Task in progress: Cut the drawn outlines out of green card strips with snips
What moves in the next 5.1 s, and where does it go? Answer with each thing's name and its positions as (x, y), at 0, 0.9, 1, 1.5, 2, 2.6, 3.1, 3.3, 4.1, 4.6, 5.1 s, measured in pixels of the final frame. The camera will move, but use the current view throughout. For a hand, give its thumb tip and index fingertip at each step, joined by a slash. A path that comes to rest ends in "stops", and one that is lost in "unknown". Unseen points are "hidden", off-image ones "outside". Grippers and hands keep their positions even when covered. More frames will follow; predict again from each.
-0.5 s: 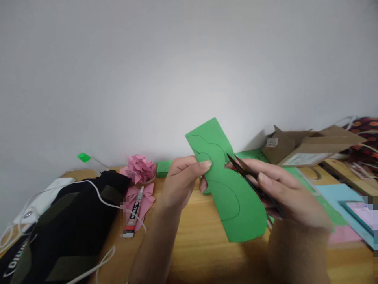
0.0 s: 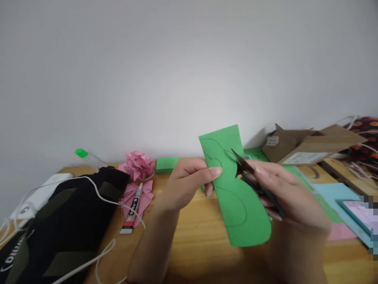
green card strip with drawn outlines: (234, 188) (235, 187) (236, 187) (237, 190) (236, 193) (235, 199) (234, 202) (232, 203) (227, 202) (223, 204) (221, 203)
black thread snips: (255, 181) (245, 164) (245, 164) (244, 166) (247, 170) (248, 174) (249, 176) (248, 177) (245, 177) (242, 179) (241, 179)
left hand: (223, 169)/(207, 196) (224, 166)/(210, 195) (224, 166)/(211, 196) (225, 168)/(209, 197) (225, 169)/(207, 199) (228, 173)/(206, 200) (227, 175)/(205, 202) (226, 175)/(203, 203) (225, 177)/(198, 199) (222, 177)/(193, 198) (221, 178)/(192, 200)
right hand: (254, 167)/(245, 187) (247, 161)/(244, 187) (247, 161)/(242, 183) (246, 161)/(258, 191) (245, 165)/(250, 194) (245, 169)/(263, 199) (246, 166)/(264, 199) (244, 166)/(262, 202) (244, 168)/(259, 204) (241, 171)/(260, 202) (239, 171)/(259, 203)

